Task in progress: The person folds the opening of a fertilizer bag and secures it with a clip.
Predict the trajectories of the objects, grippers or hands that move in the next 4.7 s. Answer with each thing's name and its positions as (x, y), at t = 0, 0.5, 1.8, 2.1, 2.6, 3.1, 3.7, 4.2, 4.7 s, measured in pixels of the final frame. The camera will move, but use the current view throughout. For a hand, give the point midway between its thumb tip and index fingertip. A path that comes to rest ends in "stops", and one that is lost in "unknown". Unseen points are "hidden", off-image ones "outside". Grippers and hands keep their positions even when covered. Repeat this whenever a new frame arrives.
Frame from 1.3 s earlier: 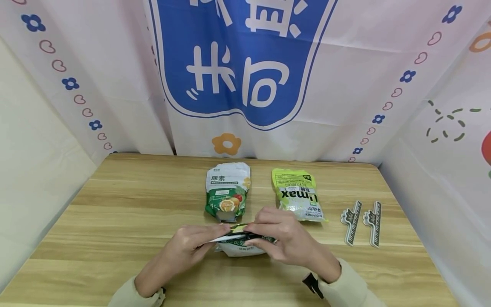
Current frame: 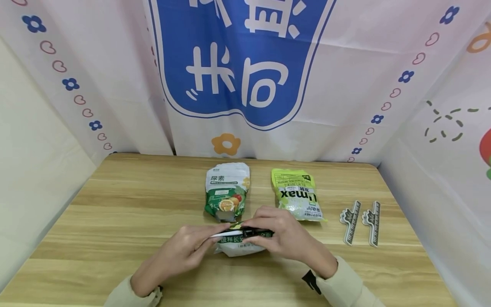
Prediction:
white fertilizer bag with green band: (241, 244) (242, 243) (246, 243) (246, 242) (246, 242) (245, 242) (244, 241) (238, 240) (227, 235)
black clip: (250, 232) (250, 232) (250, 235) (250, 234) (250, 234) (248, 233) (247, 230) (240, 223) (227, 209)
left hand: (218, 232) (221, 233) (223, 234) (223, 235) (222, 233) (222, 233) (220, 231) (213, 225) (199, 215)
right hand: (236, 235) (236, 234) (255, 239) (249, 241) (248, 240) (247, 240) (247, 240) (242, 240) (234, 239)

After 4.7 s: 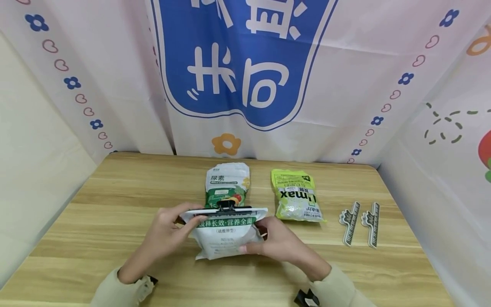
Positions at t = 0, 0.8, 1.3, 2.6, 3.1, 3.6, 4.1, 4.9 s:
white fertilizer bag with green band: (226, 235) (202, 222) (189, 211) (165, 197) (164, 194) stops
black clip: (226, 208) (202, 187) (192, 177) (173, 170) stops
left hand: (199, 214) (176, 192) (165, 180) (146, 169) (145, 169) (147, 169) (148, 171) (145, 176)
right hand: (234, 239) (212, 229) (197, 217) (172, 204) (173, 202) stops

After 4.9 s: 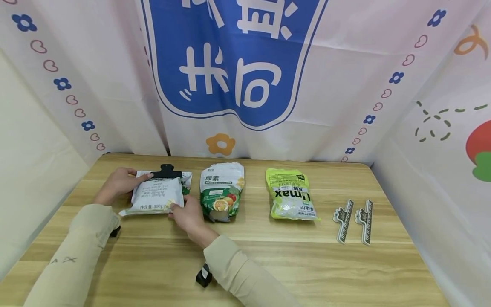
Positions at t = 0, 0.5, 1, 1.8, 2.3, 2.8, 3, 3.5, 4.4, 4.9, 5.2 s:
left hand: (138, 178) (137, 173) (166, 162) (187, 169) (198, 183) (202, 186) (204, 188) (206, 187) (207, 185) (202, 184) (204, 187)
right hand: (167, 201) (163, 204) (178, 202) (228, 189) (234, 196) (223, 199) (224, 201) (224, 203) (226, 204) (226, 208) (227, 212)

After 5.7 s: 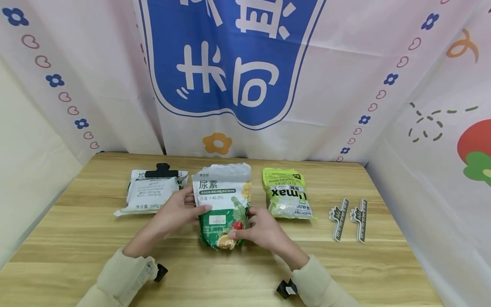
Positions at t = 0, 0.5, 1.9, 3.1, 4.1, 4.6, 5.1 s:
green and white fertilizer pouch: (222, 206) (224, 222) (221, 230) (222, 225) stops
left hand: (202, 197) (203, 216) (202, 220) (204, 215) (204, 213) (205, 214) (200, 202)
right hand: (226, 227) (227, 229) (230, 219) (229, 210) (230, 211) (230, 211) (232, 200)

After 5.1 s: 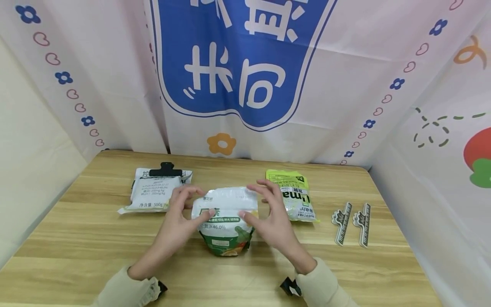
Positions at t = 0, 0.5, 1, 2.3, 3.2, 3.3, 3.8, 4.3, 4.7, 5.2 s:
green and white fertilizer pouch: (226, 223) (226, 224) (226, 227) (226, 235) stops
left hand: (204, 201) (212, 212) (213, 218) (210, 226) stops
right hand: (236, 200) (232, 213) (229, 217) (230, 226) (233, 224) (233, 224) (233, 225) (238, 218) (265, 211) (312, 210)

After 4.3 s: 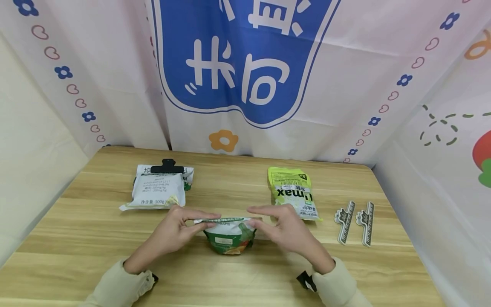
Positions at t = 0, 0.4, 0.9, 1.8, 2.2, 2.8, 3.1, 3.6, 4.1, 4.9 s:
white and gray printed clip: (367, 223) (367, 223) (366, 222) (366, 222) (365, 223) (366, 224) (366, 224) (352, 214) (335, 212) (313, 210)
right hand: (240, 217) (268, 210) (315, 209) (350, 217) (349, 219) (354, 219) (356, 219) (351, 216) (337, 214) (316, 213)

